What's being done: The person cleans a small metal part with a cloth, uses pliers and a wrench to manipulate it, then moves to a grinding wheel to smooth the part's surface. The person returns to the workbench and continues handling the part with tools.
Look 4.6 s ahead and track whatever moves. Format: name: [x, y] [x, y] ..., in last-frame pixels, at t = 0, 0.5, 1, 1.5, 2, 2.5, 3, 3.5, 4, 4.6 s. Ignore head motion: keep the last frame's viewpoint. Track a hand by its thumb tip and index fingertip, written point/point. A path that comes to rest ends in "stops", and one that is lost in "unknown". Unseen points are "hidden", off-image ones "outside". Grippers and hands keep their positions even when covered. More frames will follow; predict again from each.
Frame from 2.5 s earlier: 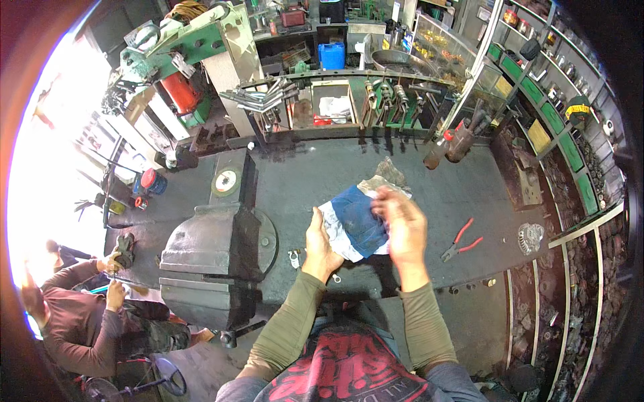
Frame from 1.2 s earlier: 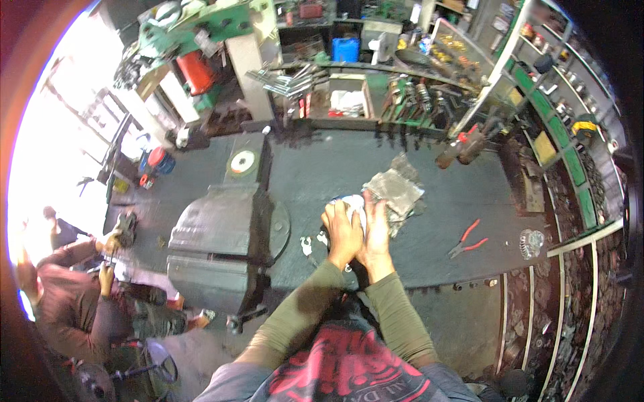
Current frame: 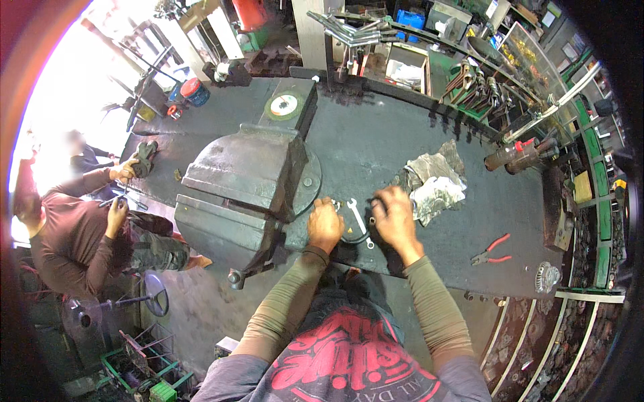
black cable with metal terminal clamp: [352, 240] [354, 211] [352, 214] [354, 216] [354, 218] [355, 218] [354, 219] [351, 219] [351, 218] [345, 240]
left hand: [340, 218]/[328, 203] [351, 212]/[350, 192] [350, 215]/[350, 197] [354, 219]/[355, 200] [351, 224]/[354, 205] [355, 223]/[356, 203] [354, 225]/[354, 205] [350, 223]/[349, 205] [349, 226]/[347, 207] [351, 230]/[357, 219]
right hand: [376, 204]/[378, 195] [361, 205]/[358, 200] [365, 215]/[362, 208] [365, 217]/[362, 212] [362, 222]/[372, 215] [362, 223]/[364, 212] [361, 225]/[367, 219] [362, 217]/[361, 210] [363, 217]/[362, 214] [374, 215]/[374, 202]

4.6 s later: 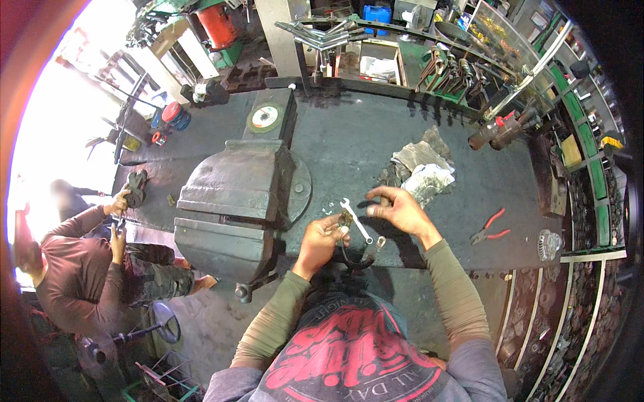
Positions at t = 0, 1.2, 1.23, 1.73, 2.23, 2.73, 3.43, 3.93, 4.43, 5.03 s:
black cable with metal terminal clamp: [343, 239] [310, 248] [310, 248] [320, 255] [324, 256] [336, 246] [335, 241] [336, 235] stops
red-handled pliers: [488, 229] [488, 229] [488, 229] [487, 232] [489, 237] [376, 252] [362, 235] [369, 225] stops
left hand: [348, 229]/[352, 217] [313, 243]/[319, 247] [313, 243]/[320, 246] [324, 246]/[328, 246] [328, 246]/[334, 246] [339, 240]/[345, 242] [338, 233]/[341, 243] stops
right hand: [368, 211]/[366, 198] [358, 234]/[356, 224] [381, 232]/[379, 220] [495, 241]/[491, 219] [491, 246]/[497, 237] [379, 262]/[386, 239] [371, 246]/[373, 224] [371, 237]/[372, 214] [371, 238]/[374, 212] [373, 233]/[375, 208]

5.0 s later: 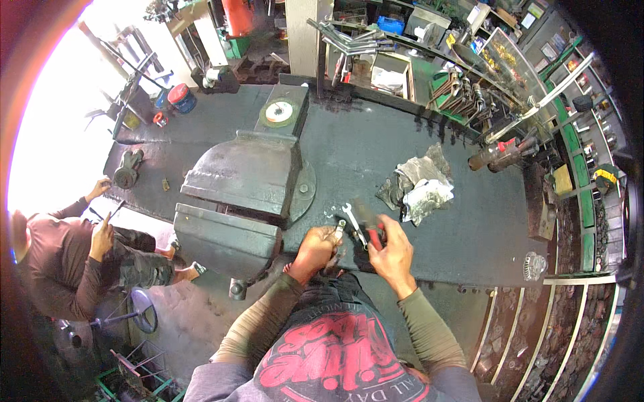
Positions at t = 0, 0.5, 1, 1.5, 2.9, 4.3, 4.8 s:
black cable with metal terminal clamp: [338, 234] [335, 238] [265, 264] [176, 198] [186, 185] [181, 200] [185, 201]
red-handled pliers: [371, 228] [386, 217] [381, 214] [329, 218] [151, 208] [116, 192] [109, 189]
left hand: [341, 230]/[343, 239] [336, 235]/[347, 240] [249, 252]/[274, 234] [178, 217]/[177, 196] [177, 201]/[183, 184] [182, 211]/[180, 202] [185, 212]/[184, 202]
right hand: [374, 235]/[380, 212] [383, 236]/[390, 207] [374, 239]/[381, 213] [349, 259]/[369, 214] [216, 262]/[227, 216] [199, 243]/[186, 196] [196, 236]/[183, 191]

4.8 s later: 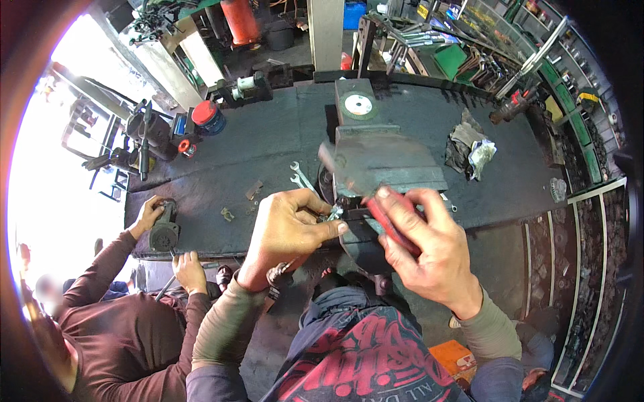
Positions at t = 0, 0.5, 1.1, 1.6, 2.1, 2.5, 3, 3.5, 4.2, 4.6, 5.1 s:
black cable with metal terminal clamp: [331, 214] [333, 211] [332, 211] [327, 212] [325, 214] [327, 211] [327, 210] [325, 213] [336, 228] [429, 223] [478, 227]
red-handled pliers: [370, 203] [378, 183] [361, 207] [357, 206] [353, 208] [368, 180] [369, 185] [364, 193] [463, 208] [457, 242] [488, 240]
left hand: [342, 225]/[325, 217] [338, 224]/[322, 217] [339, 224]/[325, 218] [334, 224]/[321, 218] [335, 226]/[320, 218] [332, 222]/[319, 214] [331, 222]/[319, 215] [330, 225]/[316, 216] [324, 224]/[330, 203] [427, 228]/[413, 206] [485, 236]/[467, 215]
right hand: [390, 240]/[381, 193] [386, 233]/[383, 183] [381, 238]/[371, 192] [382, 238]/[367, 193] [380, 241]/[363, 195] [381, 233]/[368, 188] [385, 229]/[378, 180] [386, 230]/[376, 182] [449, 252]/[456, 247] [466, 278]/[454, 255] [503, 266]/[488, 252]

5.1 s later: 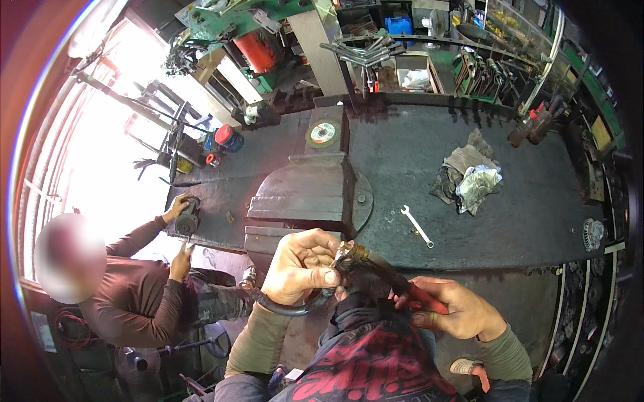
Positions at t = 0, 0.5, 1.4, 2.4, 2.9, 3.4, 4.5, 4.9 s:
black cable with metal terminal clamp: [339, 265] [358, 258] [347, 265] [380, 254] [385, 270] [418, 217] [449, 202] [441, 201]
red-handled pliers: [401, 287] [416, 269] [408, 277] [434, 244] [443, 241] [467, 226] [491, 202] [491, 202]
small silver combination wrench: [417, 226] [417, 226] [417, 226] [417, 226] [417, 226] [417, 226] [465, 212] [451, 209]
left hand: [333, 276]/[336, 250] [369, 244]/[365, 241] [369, 233]/[364, 239] [404, 209]/[396, 217] [416, 210]/[409, 218] [427, 224]/[417, 215] [432, 183]/[446, 185] [426, 188]/[439, 188]
right hand: [411, 324]/[398, 302] [429, 305]/[420, 280] [417, 317]/[406, 302] [432, 284]/[431, 264] [445, 271]/[445, 250] [449, 245]/[455, 231] [474, 219]/[463, 220] [456, 214]/[448, 227]

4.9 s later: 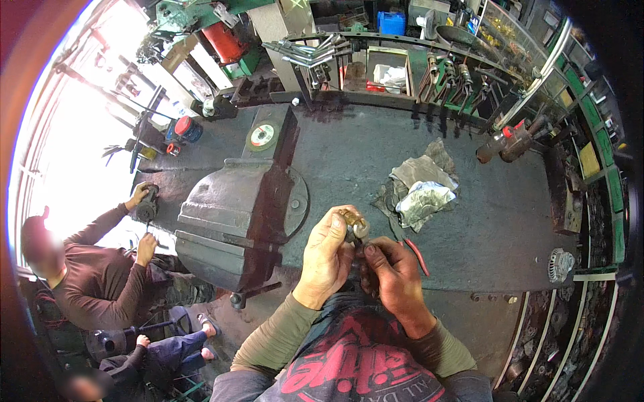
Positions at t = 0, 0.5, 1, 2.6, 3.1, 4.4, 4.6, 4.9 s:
black cable with metal terminal clamp: [352, 227] [341, 228] [251, 276] [218, 231] [220, 226] [333, 230] [322, 234] [311, 245]
small silver combination wrench: [362, 237] [353, 240] [374, 230] [320, 251] [320, 251] [362, 239] [354, 226] hidden
silver open-ended wrench: hidden hidden hidden [240, 189] [242, 190] [346, 217] [350, 214] [349, 220]
left hand: [334, 213]/[356, 211] [324, 217]/[346, 215] [226, 262]/[259, 259] [240, 203]/[241, 205] [240, 202]/[239, 204] [345, 232]/[336, 233] [338, 234]/[327, 231] [299, 231]/[322, 229]
right hand: [369, 243]/[359, 254] [356, 248]/[350, 252] [377, 240]/[379, 237] [295, 195]/[297, 188] [328, 220]/[327, 213] [375, 248]/[374, 246] [354, 229]/[363, 227] [349, 208]/[365, 208]

